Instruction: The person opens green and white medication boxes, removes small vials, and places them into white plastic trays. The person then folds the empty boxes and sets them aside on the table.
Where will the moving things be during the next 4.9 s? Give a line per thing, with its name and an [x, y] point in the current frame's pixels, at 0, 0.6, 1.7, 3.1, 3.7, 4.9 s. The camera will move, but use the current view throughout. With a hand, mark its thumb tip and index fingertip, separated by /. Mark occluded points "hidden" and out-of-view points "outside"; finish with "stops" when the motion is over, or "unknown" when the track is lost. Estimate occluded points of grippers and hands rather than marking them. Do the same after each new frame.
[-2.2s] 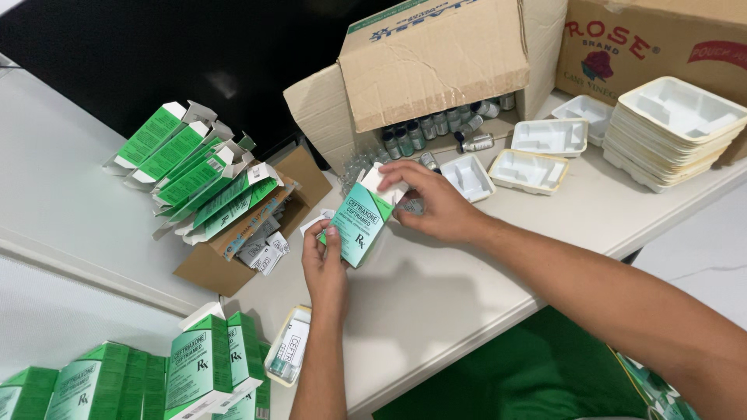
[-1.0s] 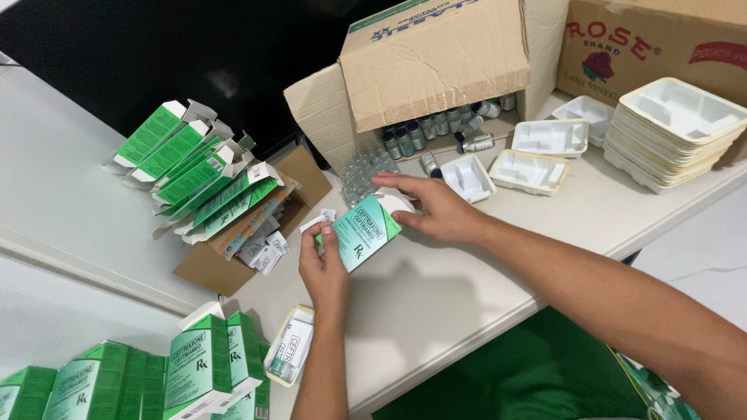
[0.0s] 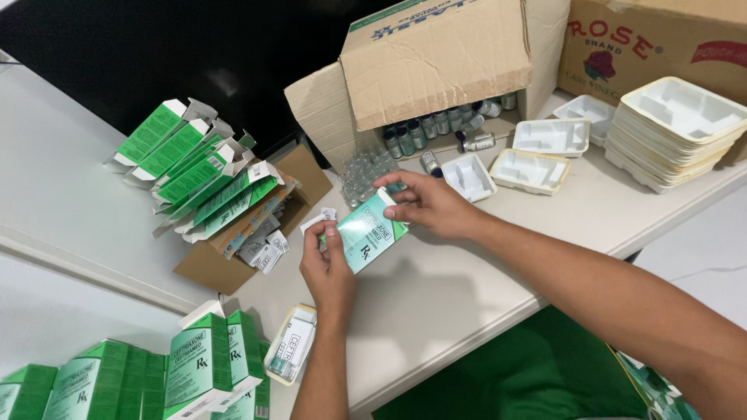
green and white medication box: [368, 232] [367, 231] [367, 239] [359, 236] [277, 253] [265, 289]
plastic tray with vials and leaflet: [293, 344] [293, 344] [293, 344] [293, 344] [293, 344] [281, 366]
small glass vial: hidden hidden [423, 188] [423, 188] [423, 188] [408, 202]
left hand: [331, 229]/[337, 226] [328, 229]/[336, 227] [337, 230]/[340, 232] [386, 246]/[341, 211] [309, 270]/[264, 233] [340, 312]/[304, 289]
right hand: [388, 214]/[375, 188] [385, 215]/[371, 188] [384, 236]/[407, 227] [383, 238]/[394, 234] [385, 238]/[385, 231] [405, 217]/[399, 196]

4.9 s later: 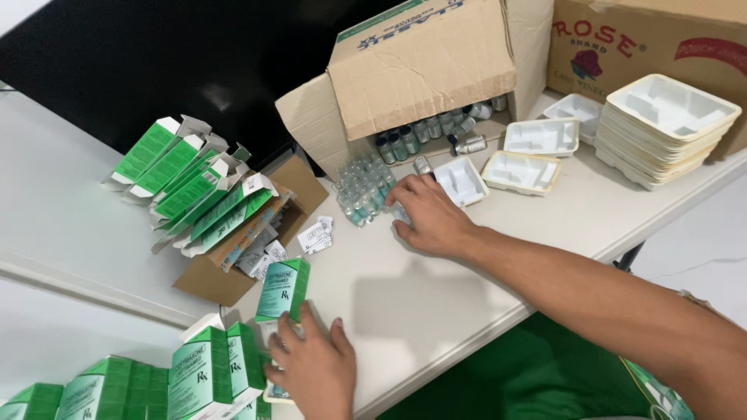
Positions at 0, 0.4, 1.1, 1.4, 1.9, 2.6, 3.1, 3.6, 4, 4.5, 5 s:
plastic tray with vials and leaflet: [278, 383] [346, 316] [358, 308] stops
green and white medication box: hidden hidden hidden [232, 224] [324, 201] [330, 200] [328, 213] [321, 218] [360, 207] [382, 211] [380, 214]
flattened green and white medication box: hidden hidden hidden hidden [390, 184] [408, 197] [408, 197] [408, 197] [408, 197] [408, 197] hidden
flattened green and white medication box: hidden hidden hidden hidden hidden hidden hidden [342, 202] [305, 244] stops
left hand: [337, 323]/[300, 302] [409, 293]/[387, 265] [262, 230]/[249, 218] [261, 227]/[236, 221] [339, 232]/[333, 223] [366, 221]/[346, 200] [365, 227]/[349, 205] [320, 230]/[329, 206] [388, 229]/[337, 187] [407, 247]/[354, 191] [406, 243]/[354, 192]
right hand: [399, 225]/[391, 204] [393, 221]/[388, 206] [390, 221]/[386, 206] [390, 222]/[386, 207] [372, 236]/[368, 201] [384, 218]/[368, 181] [374, 230]/[363, 213] [373, 243]/[362, 209] [386, 209]/[376, 173] [403, 199]/[391, 168] [395, 198]/[382, 188]

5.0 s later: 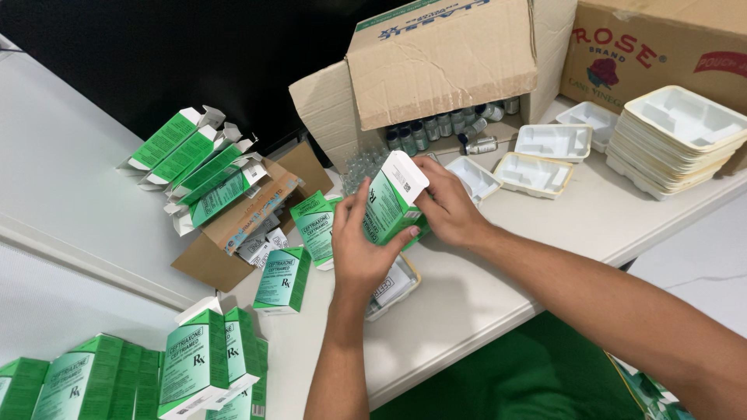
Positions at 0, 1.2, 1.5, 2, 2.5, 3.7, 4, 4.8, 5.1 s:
green and white medication box: [392, 202] [396, 205] [397, 207] [398, 209] [398, 208] [397, 213] [399, 210] [393, 216] [394, 218]
left hand: [417, 233]/[367, 178] [423, 236]/[378, 187] [422, 237]/[373, 190] [424, 237]/[375, 190] [423, 238]/[375, 193] [423, 240]/[377, 195] [415, 232]/[378, 194] [409, 228]/[403, 205] [413, 231]/[403, 207]
right hand: [410, 186]/[396, 176] [415, 175]/[398, 161] [409, 179]/[390, 155] [412, 178]/[387, 157] [409, 177]/[387, 159] [413, 181]/[392, 162] [405, 189]/[399, 163] [405, 190]/[406, 189] [404, 189]/[404, 188]

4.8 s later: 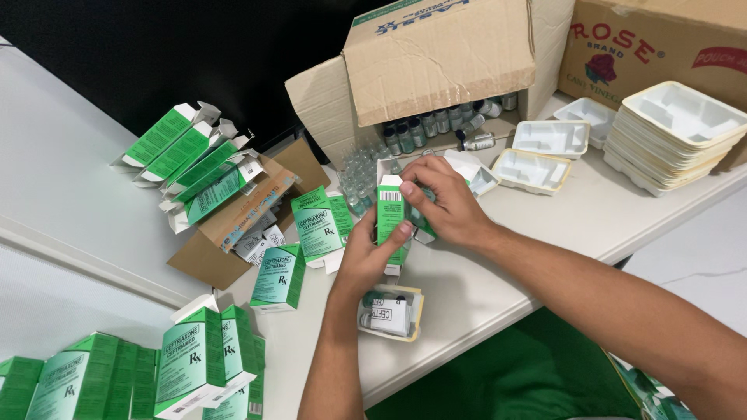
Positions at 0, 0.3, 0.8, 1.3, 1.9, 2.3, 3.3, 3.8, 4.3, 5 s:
left hand: [408, 226]/[402, 203] [412, 230]/[403, 205] [415, 231]/[401, 206] [413, 226]/[402, 206] [414, 226]/[385, 196] [422, 239]/[398, 200] [406, 224]/[391, 193] [409, 226]/[390, 196] stops
right hand: [403, 188]/[405, 187] [403, 187]/[403, 186] [405, 186]/[400, 189] [406, 184]/[397, 178] [407, 183]/[410, 147] [420, 172]/[404, 161] [406, 185]/[396, 175] [403, 185]/[394, 175] [404, 188]/[395, 178] [408, 196]/[394, 181]

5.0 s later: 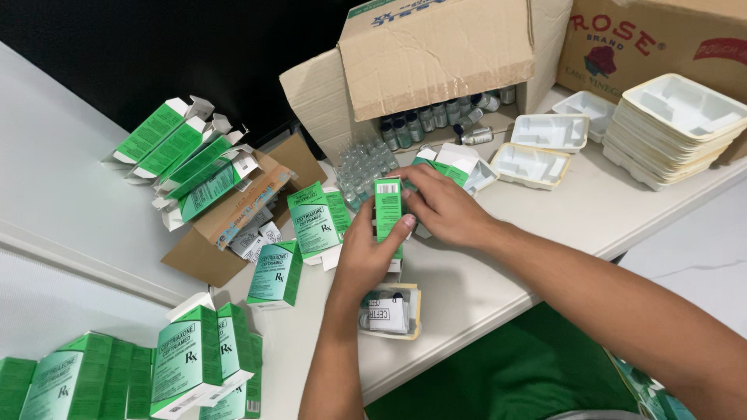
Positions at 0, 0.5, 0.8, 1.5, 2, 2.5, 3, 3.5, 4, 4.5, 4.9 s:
green and white medication box: [389, 217] [387, 217] [382, 224] [366, 213] [350, 215] [364, 218] [372, 223] [376, 224] stops
left hand: [409, 221]/[388, 198] [405, 220]/[380, 196] [393, 219]/[383, 188] [352, 204]/[334, 182] [326, 200]/[318, 188] [355, 203]/[328, 184] [369, 201]/[355, 185] [374, 202]/[357, 186] [377, 203]/[359, 185] stops
right hand: [405, 193]/[391, 178] [407, 200]/[391, 176] [394, 223]/[375, 170] [392, 232]/[379, 185] [392, 257]/[375, 212] [392, 254]/[387, 227] [393, 269]/[400, 247] stops

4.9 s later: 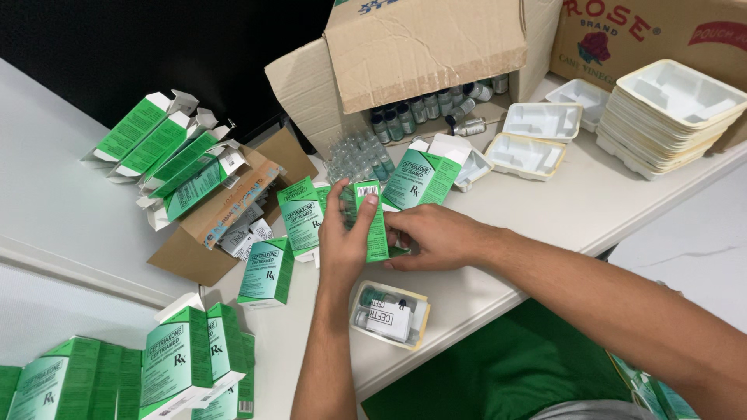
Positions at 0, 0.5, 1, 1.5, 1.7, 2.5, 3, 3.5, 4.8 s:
plastic tray with vials and leaflet: [389, 314] [389, 314] [389, 314] [389, 314] [389, 314] [389, 314] [389, 314] [416, 302] [453, 238]
green and white medication box: [370, 220] [366, 216] [354, 207] [370, 210] [374, 204] [384, 217] [382, 210] [397, 208] [402, 233]
left hand: [371, 200]/[351, 181] [363, 194]/[349, 176] [326, 197]/[322, 194] [322, 194]/[333, 204] [354, 198]/[332, 185] [416, 245]/[382, 183] [410, 230]/[363, 182] [425, 237]/[380, 187] [431, 269]/[400, 211]
right hand: [391, 269]/[394, 243] [391, 261]/[390, 243] [396, 224]/[399, 209] [409, 203]/[411, 167] [407, 200]/[408, 174] [411, 198]/[407, 176] [408, 323]/[392, 289] [442, 326]/[420, 298] [478, 267]/[463, 245]

